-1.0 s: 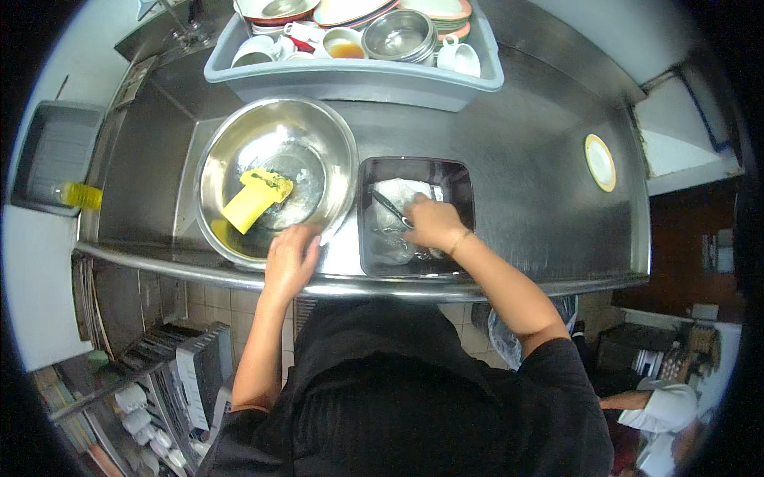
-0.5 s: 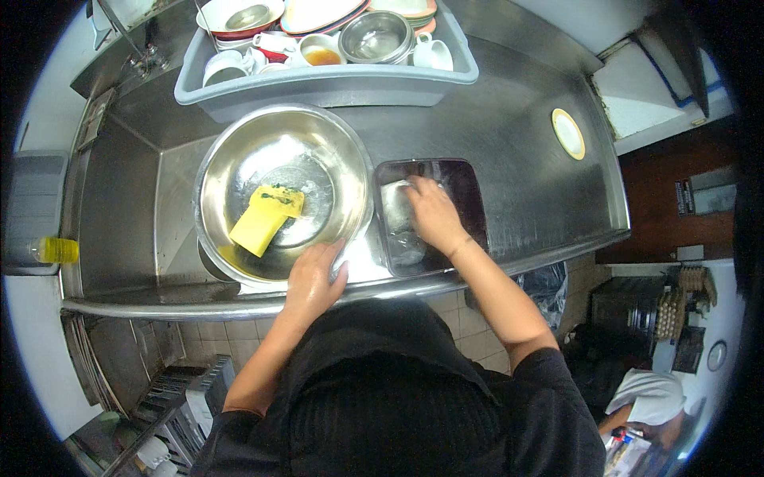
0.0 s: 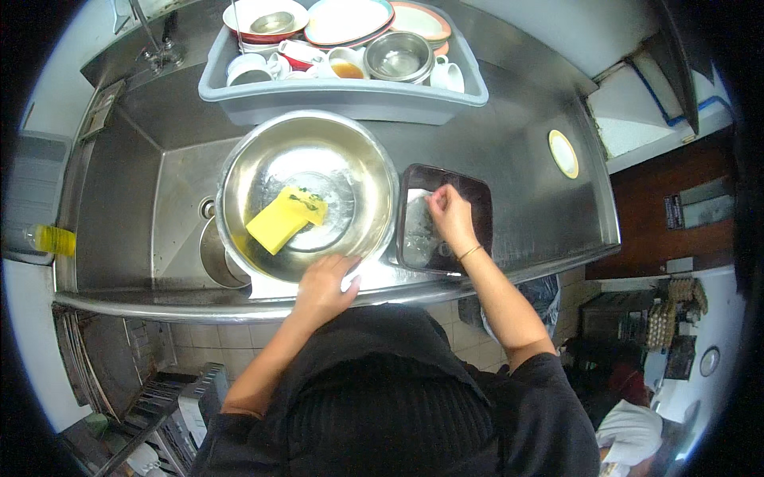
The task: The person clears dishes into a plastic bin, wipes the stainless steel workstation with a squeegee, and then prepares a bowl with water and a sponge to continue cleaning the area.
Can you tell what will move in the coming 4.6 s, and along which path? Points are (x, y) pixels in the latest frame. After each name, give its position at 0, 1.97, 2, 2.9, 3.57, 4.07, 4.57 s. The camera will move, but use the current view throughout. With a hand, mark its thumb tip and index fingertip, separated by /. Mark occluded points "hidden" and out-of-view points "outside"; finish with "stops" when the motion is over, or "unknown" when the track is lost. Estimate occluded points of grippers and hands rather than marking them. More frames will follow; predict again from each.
dark square plastic container: (444, 222) (444, 222) (444, 222) (451, 239) (348, 398) (326, 259) hidden
black-handled soap spoon: (424, 199) (400, 161) (384, 162) (338, 173) (332, 155) (349, 172) (366, 191)
left hand: (358, 278)/(356, 257) (357, 282)/(356, 263) (357, 281)/(356, 262) (418, 245)/(409, 234) (363, 421)/(346, 416) (341, 272)/(324, 276) (363, 260)/(360, 258)
right hand: (429, 202)/(434, 201) (398, 173)/(402, 159) (385, 175)/(388, 162) (345, 165)/(342, 157) (339, 162)/(327, 142) (367, 171)/(354, 162) (370, 197)/(359, 184)

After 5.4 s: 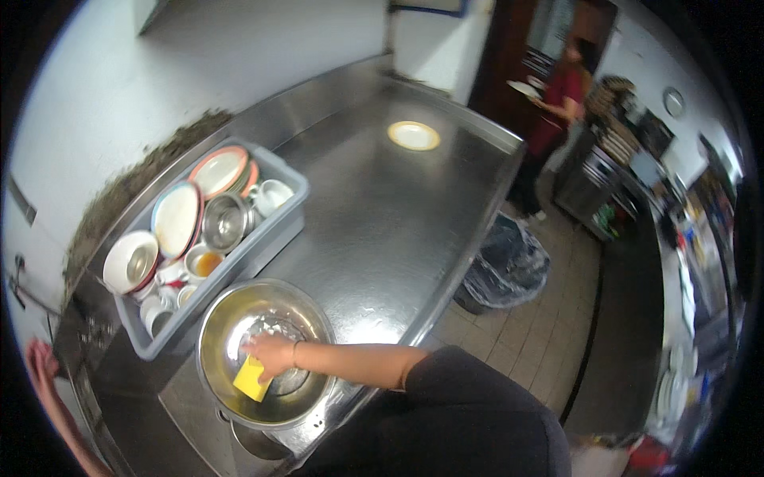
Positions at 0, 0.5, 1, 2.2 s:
right hand: (273, 368)/(261, 342) (278, 355)/(275, 331) (266, 331)/(268, 319) (273, 339)/(284, 342)

